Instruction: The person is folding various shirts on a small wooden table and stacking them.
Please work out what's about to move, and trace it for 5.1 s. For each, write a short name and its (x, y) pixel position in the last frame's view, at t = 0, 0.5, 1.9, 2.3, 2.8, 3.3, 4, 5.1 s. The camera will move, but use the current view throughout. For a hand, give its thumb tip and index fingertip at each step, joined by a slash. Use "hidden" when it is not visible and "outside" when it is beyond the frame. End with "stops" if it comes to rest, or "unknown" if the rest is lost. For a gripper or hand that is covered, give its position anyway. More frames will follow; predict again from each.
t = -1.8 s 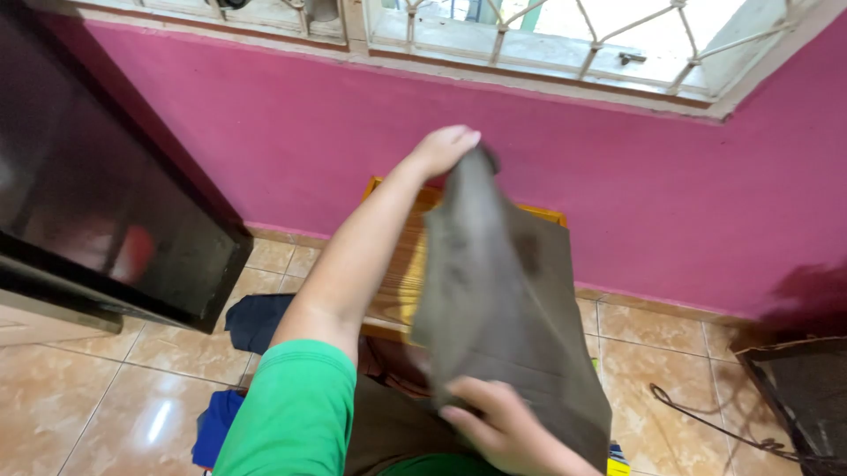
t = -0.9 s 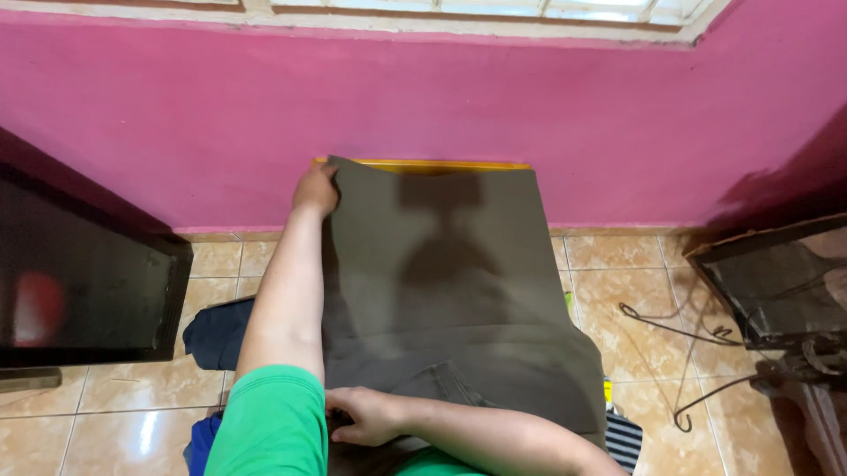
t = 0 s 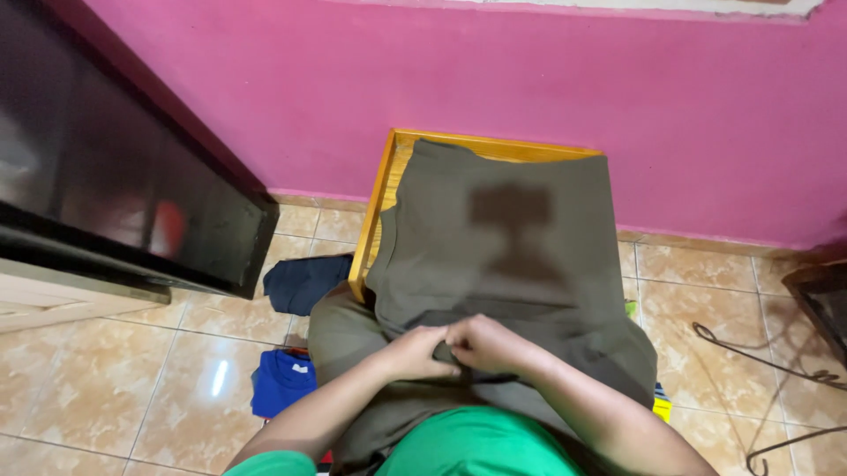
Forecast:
olive green long-sleeved shirt: (503, 262) (502, 276) (493, 278) (495, 281) (495, 271) (500, 262) (495, 231) (502, 230)
left hand: (455, 373)/(453, 346) (430, 392)/(441, 389) (439, 388)/(445, 392) (410, 377)/(422, 373) (405, 449)/(424, 401) (385, 380)/(398, 371) (405, 193)/(391, 165) (374, 267)/(376, 262)
right hand: (456, 352)/(454, 352) (483, 380)/(477, 363) (532, 394)/(530, 365) (622, 411)/(612, 385) (652, 408)/(643, 390) (687, 371)/(673, 363) (638, 246)/(635, 244) (614, 271)/(612, 269)

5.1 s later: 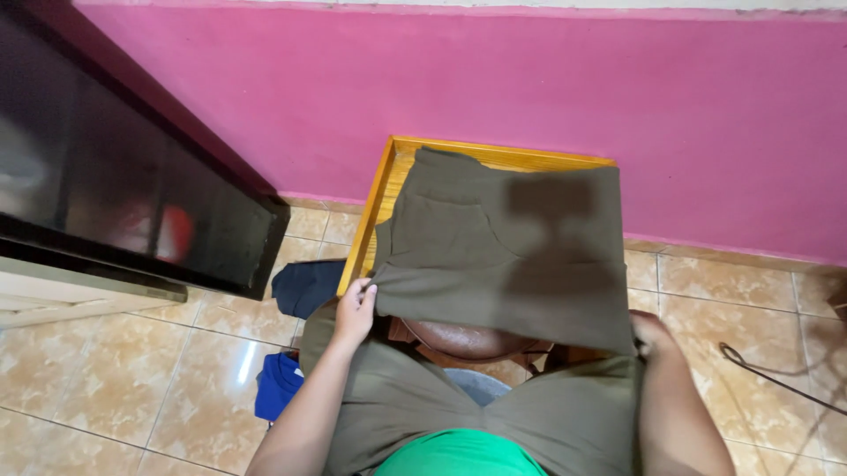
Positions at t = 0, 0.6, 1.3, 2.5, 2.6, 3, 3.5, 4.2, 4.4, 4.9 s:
olive green long-sleeved shirt: (507, 249) (508, 255) (507, 251) (489, 243) (489, 245) (497, 250) (497, 252) (498, 251) (505, 253) (508, 249)
left hand: (371, 285)/(374, 279) (378, 285)/(377, 282) (387, 301)/(382, 286) (380, 298)/(380, 291) (377, 300)/(378, 293) (376, 311)/(376, 305) (387, 311)/(378, 306) stops
right hand: (629, 295)/(627, 292) (749, 329)/(762, 325) (439, 214)/(433, 209) (511, 240)/(510, 236) (524, 269)/(524, 268) (537, 313)/(537, 313) (531, 334)/(540, 329) (615, 305)/(627, 296) (641, 310)/(632, 306) (639, 313)/(640, 310)

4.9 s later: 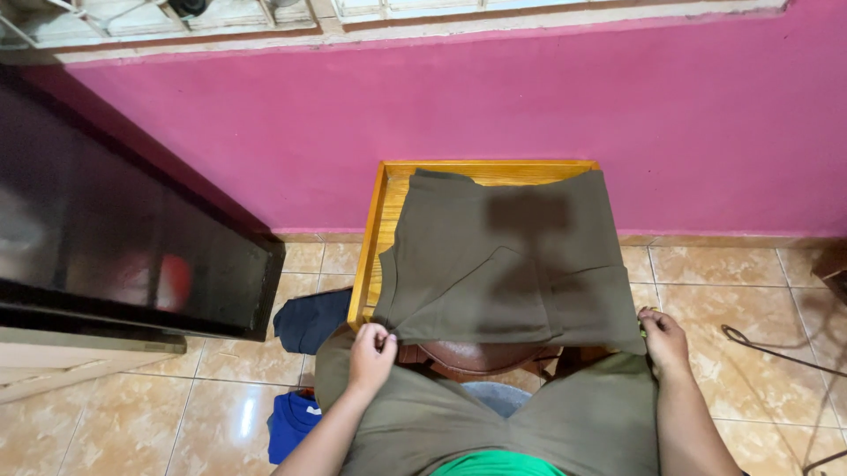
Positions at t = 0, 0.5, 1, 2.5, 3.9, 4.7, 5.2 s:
olive green long-sleeved shirt: (506, 264) (503, 255) (506, 255) (504, 286) (510, 288) (504, 300) (506, 301)
left hand: (392, 336)/(385, 338) (485, 286)/(480, 261) (436, 193)/(426, 187) (398, 332)/(392, 327) (421, 259)/(409, 236) (417, 341)/(398, 321) (412, 331)/(406, 326)
right hand: (641, 312)/(641, 309) (631, 243)/(629, 235) (613, 189)/(610, 181) (656, 304)/(650, 288) (599, 251)/(606, 224) (473, 329)/(472, 298) (483, 331)/(480, 302)

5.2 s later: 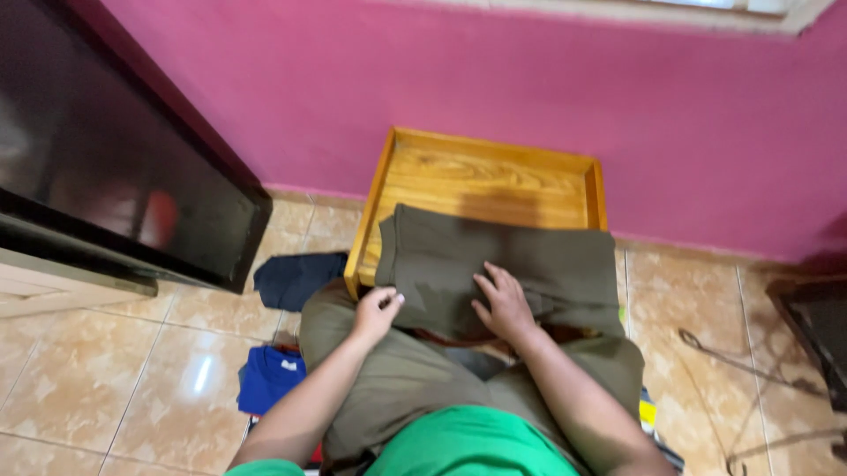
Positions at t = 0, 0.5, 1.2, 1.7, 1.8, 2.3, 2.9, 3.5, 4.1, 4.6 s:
left hand: (403, 296)/(397, 290) (402, 303)/(395, 302) (431, 301)/(430, 306) (439, 278)/(441, 279) (425, 263)/(431, 253) (418, 226)/(420, 211) (417, 211)/(420, 204) (500, 273)/(499, 247) stops
right hand: (475, 304)/(475, 275) (478, 301)/(477, 281) (435, 362)/(437, 308) (469, 293)/(467, 277) (478, 279)/(477, 267) (520, 234)/(520, 228) (527, 252)/(543, 230) (502, 267)/(504, 251) (647, 264)/(652, 262) (614, 263)/(603, 279)

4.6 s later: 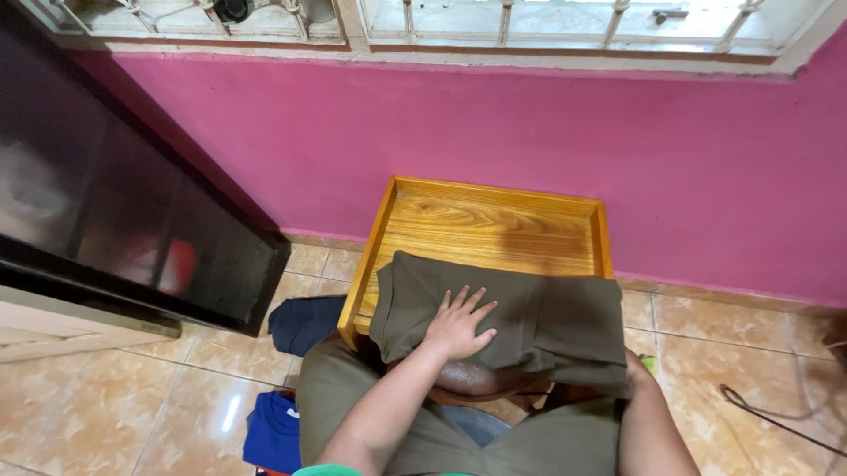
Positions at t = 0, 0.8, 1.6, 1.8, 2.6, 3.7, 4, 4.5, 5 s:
olive green long-sleeved shirt: (503, 323) (509, 324) (504, 326) (504, 321) (542, 329) (495, 316) (501, 323) stops
left hand: (493, 334)/(494, 306) (495, 335)/(495, 307) (495, 332)/(495, 305) (494, 332)/(496, 304) (472, 338)/(467, 309) (454, 277)/(473, 283) (471, 292)/(459, 284) (435, 311)/(427, 277) (438, 332)/(445, 327)
right hand: (619, 325)/(612, 340) (606, 315)/(609, 341) (614, 350)/(607, 356) (609, 350)/(602, 348) (720, 346)/(710, 334) (494, 286)/(498, 266) (457, 343)/(453, 324) (482, 326)/(497, 301) (472, 322)/(477, 301)

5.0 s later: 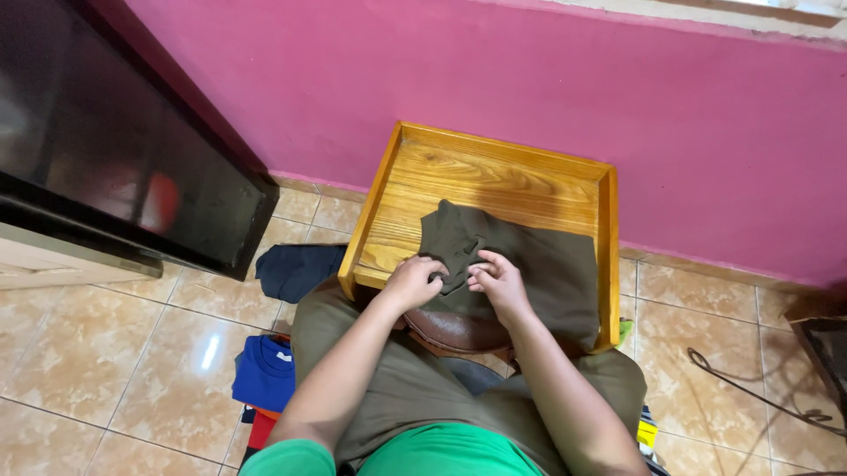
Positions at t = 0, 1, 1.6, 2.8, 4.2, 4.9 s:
left hand: (441, 278)/(448, 274) (458, 281)/(447, 278) (448, 277)/(447, 277) (450, 217)/(469, 202) (441, 278)/(431, 272) (450, 288)/(430, 270)
right hand: (475, 271)/(481, 251) (452, 303)/(451, 293) (452, 299)/(449, 297) (444, 293)/(442, 288) (483, 284)/(480, 274) (570, 264)/(577, 257)

